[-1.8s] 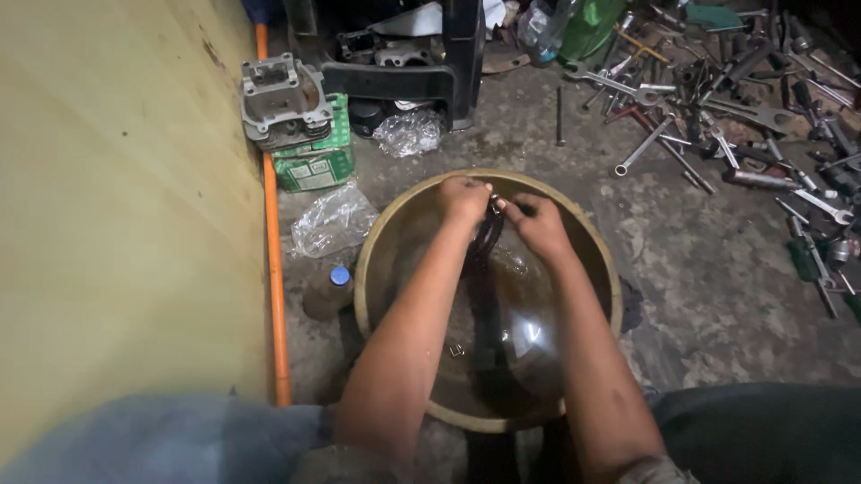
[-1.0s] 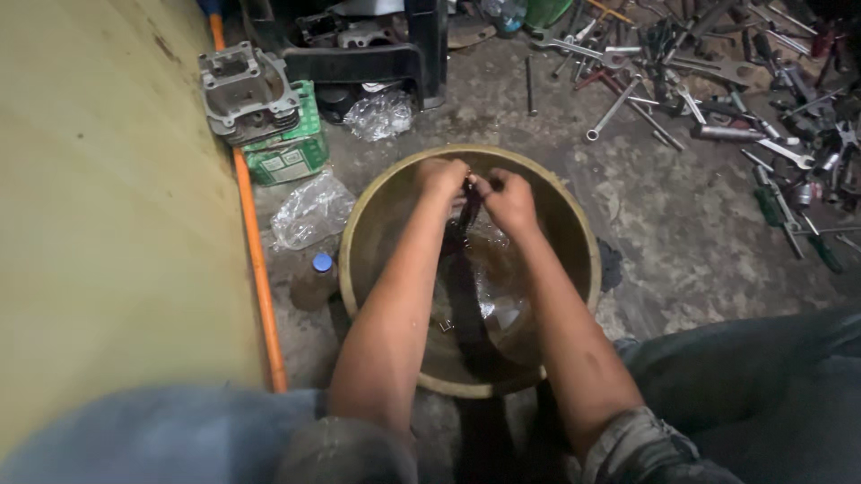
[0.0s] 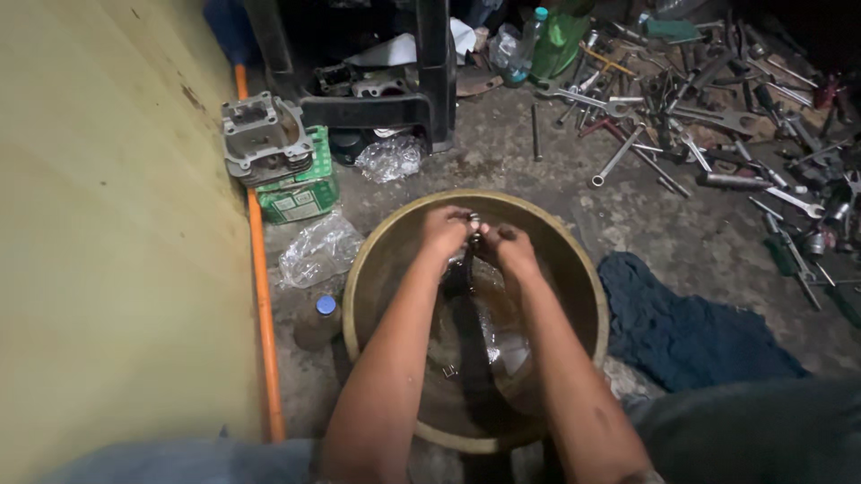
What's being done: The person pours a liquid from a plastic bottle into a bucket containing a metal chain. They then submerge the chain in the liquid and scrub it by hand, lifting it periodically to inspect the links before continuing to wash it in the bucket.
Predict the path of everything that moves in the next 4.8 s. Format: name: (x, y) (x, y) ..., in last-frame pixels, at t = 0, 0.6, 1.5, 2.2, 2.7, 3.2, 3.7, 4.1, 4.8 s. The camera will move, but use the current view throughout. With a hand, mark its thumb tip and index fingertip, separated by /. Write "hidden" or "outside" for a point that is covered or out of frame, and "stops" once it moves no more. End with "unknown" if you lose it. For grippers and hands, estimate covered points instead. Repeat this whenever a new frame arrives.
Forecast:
metal roller chain: (468, 250) (468, 252) (470, 257) (472, 256) (470, 239) (481, 217) (466, 232) (473, 245) (479, 272)
left hand: (473, 224)/(472, 214) (469, 226)/(468, 215) (473, 219)/(467, 214) (472, 220)/(463, 221) (470, 204)/(459, 208) (483, 163)/(473, 163) (454, 172)/(448, 174) (462, 209)/(455, 207) (434, 253)/(425, 253)
right hand: (483, 229)/(482, 232) (472, 241)/(483, 229) (482, 226)/(494, 207) (531, 180)/(561, 155) (517, 180)/(532, 168) (473, 244)/(473, 236) (485, 261)/(483, 262) (489, 251)/(487, 246) (523, 270)/(526, 265)

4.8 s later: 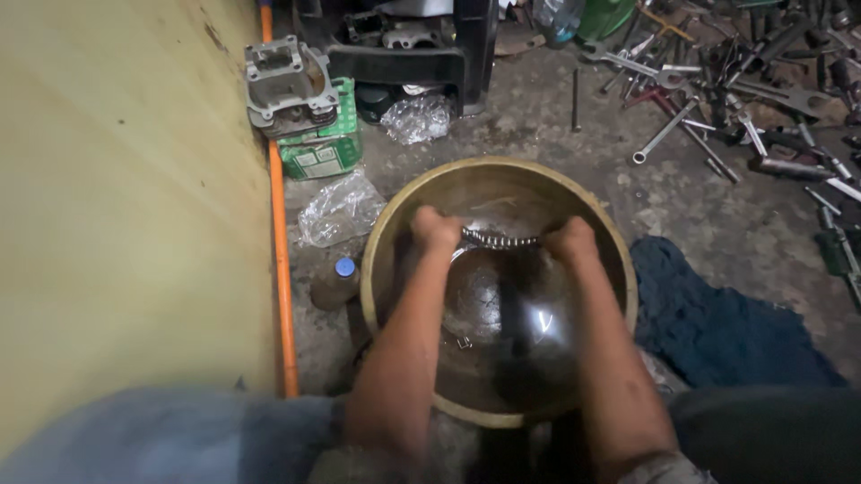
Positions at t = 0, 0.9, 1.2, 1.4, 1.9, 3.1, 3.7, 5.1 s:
metal roller chain: (500, 242) (492, 252) (493, 251) (493, 252) (493, 249) (493, 240) (482, 246) (516, 271)
left hand: (455, 219)/(446, 218) (459, 262)/(457, 244) (451, 260)/(448, 242) (450, 262)/(447, 248) (459, 248)/(458, 235) (474, 255)/(468, 240) (464, 246)/(454, 234) (460, 260)/(450, 248)
right hand: (546, 244)/(550, 238) (532, 246)/(547, 243) (544, 248)/(556, 244) (543, 247)/(556, 244) (518, 263)/(534, 235) (501, 246)/(505, 228) (465, 248)/(466, 233) (465, 260)/(457, 245)

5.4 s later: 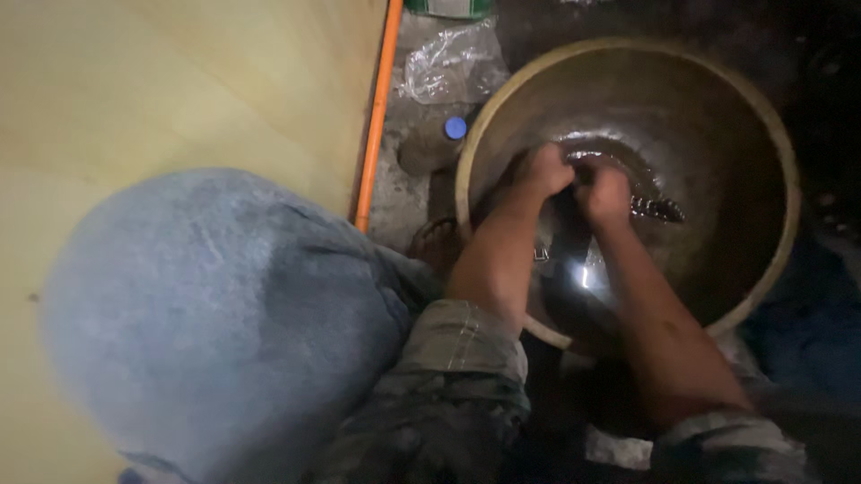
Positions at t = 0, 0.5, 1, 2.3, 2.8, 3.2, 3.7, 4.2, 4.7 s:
metal roller chain: (630, 204) (629, 203) (590, 175) (596, 180) (595, 177) (595, 181) (594, 180) (578, 179) (572, 200)
left hand: (566, 172)/(559, 159) (572, 177)/(559, 157) (559, 155)/(543, 146) (552, 156)/(542, 151) (556, 157)/(545, 146) (549, 162)/(539, 155) (558, 159)/(546, 150) (556, 162)/(546, 150) (551, 174)/(554, 169)
right hand: (583, 185)/(576, 159) (574, 184)/(575, 165) (611, 198)/(622, 190) (644, 195)/(658, 189) (635, 195)/(646, 200) (615, 194)/(620, 162) (616, 193)/(623, 179) (585, 193)/(592, 168) (582, 201)/(592, 171)

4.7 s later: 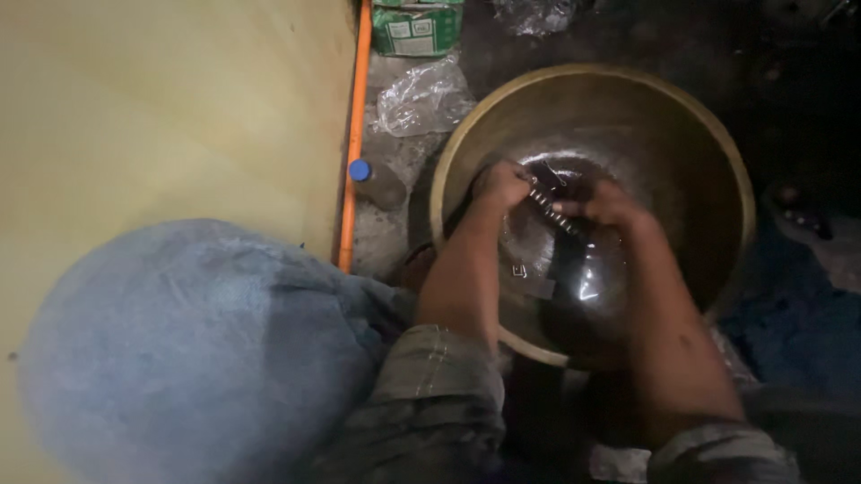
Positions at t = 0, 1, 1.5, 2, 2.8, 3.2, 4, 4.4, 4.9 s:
metal roller chain: (550, 210) (553, 234) (527, 194) (527, 193) (540, 191) (537, 194) (536, 187) stops
left hand: (527, 186)/(530, 180) (532, 245)/(546, 200) (519, 215)/(506, 216) (519, 216)/(512, 198) (527, 212)/(521, 198) (524, 206)/(519, 197) (518, 205)/(515, 194) (520, 207)/(514, 196) (510, 211)/(513, 188)
right hand: (559, 210)/(567, 180) (581, 210)/(598, 189) (601, 222)/(603, 221) (575, 215)/(591, 199) (569, 198)/(575, 159) (563, 201)/(571, 160) (596, 241)/(593, 209) (555, 267)/(545, 230) (607, 188)/(610, 189)

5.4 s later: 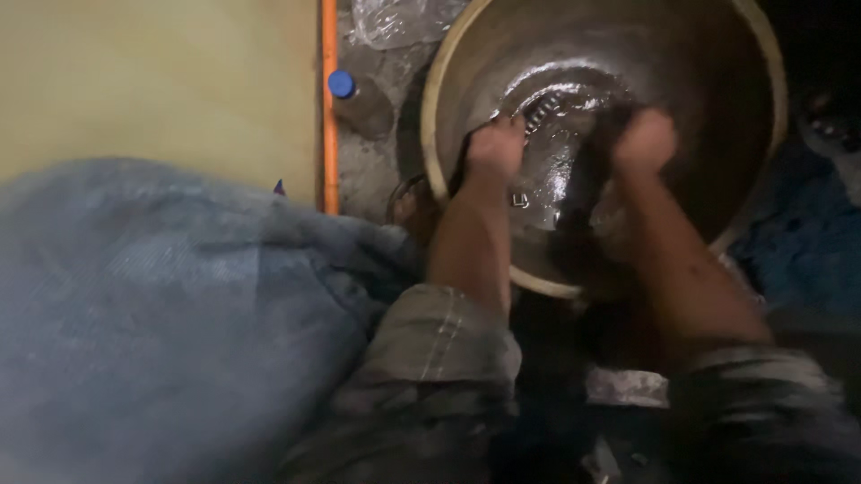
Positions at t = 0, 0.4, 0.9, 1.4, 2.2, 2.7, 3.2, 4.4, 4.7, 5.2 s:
metal roller chain: (541, 113) (538, 113) (533, 114) (534, 123) (541, 123) (539, 125) (536, 117) (553, 126) (553, 114) (557, 113)
left hand: (512, 136)/(514, 121) (510, 136)/(514, 122) (511, 144)/(513, 119) (513, 137)/(514, 127) (513, 142)/(514, 134) (512, 146)/(510, 136) (521, 162)/(523, 142) (550, 158)/(540, 131) (529, 166)/(530, 144) (526, 149)/(529, 143)
right hand: (608, 124)/(632, 126) (562, 117)/(578, 115) (547, 141)/(553, 108) (563, 132)/(573, 91) (564, 112)/(577, 107) (631, 152)/(645, 132) (592, 128)/(604, 105) (578, 134)/(587, 95) (572, 129)/(572, 101) (581, 115)/(587, 85)

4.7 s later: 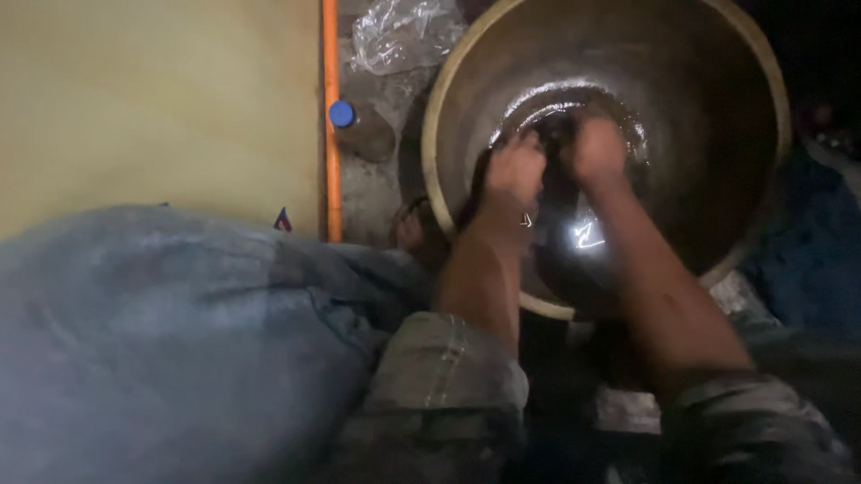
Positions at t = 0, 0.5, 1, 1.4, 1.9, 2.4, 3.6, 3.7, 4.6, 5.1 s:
metal roller chain: (552, 130) (556, 129) (556, 132) (563, 135) (568, 145) (573, 154) (576, 135) (595, 110) outside outside
left hand: (529, 181)/(530, 160) (526, 165)/(529, 158) (531, 164)/(533, 158) (523, 170)/(529, 154) (530, 171)/(533, 162) (527, 174)/(529, 169) (606, 40)/(584, 38) (632, 2)/outside outside outside
right hand: (571, 145)/(571, 117) (580, 131)/(585, 101) (566, 141)/(573, 123) (602, 143)/(617, 109) (611, 149)/(624, 135) (604, 159)/(623, 152) (598, 176)/(610, 183) stops

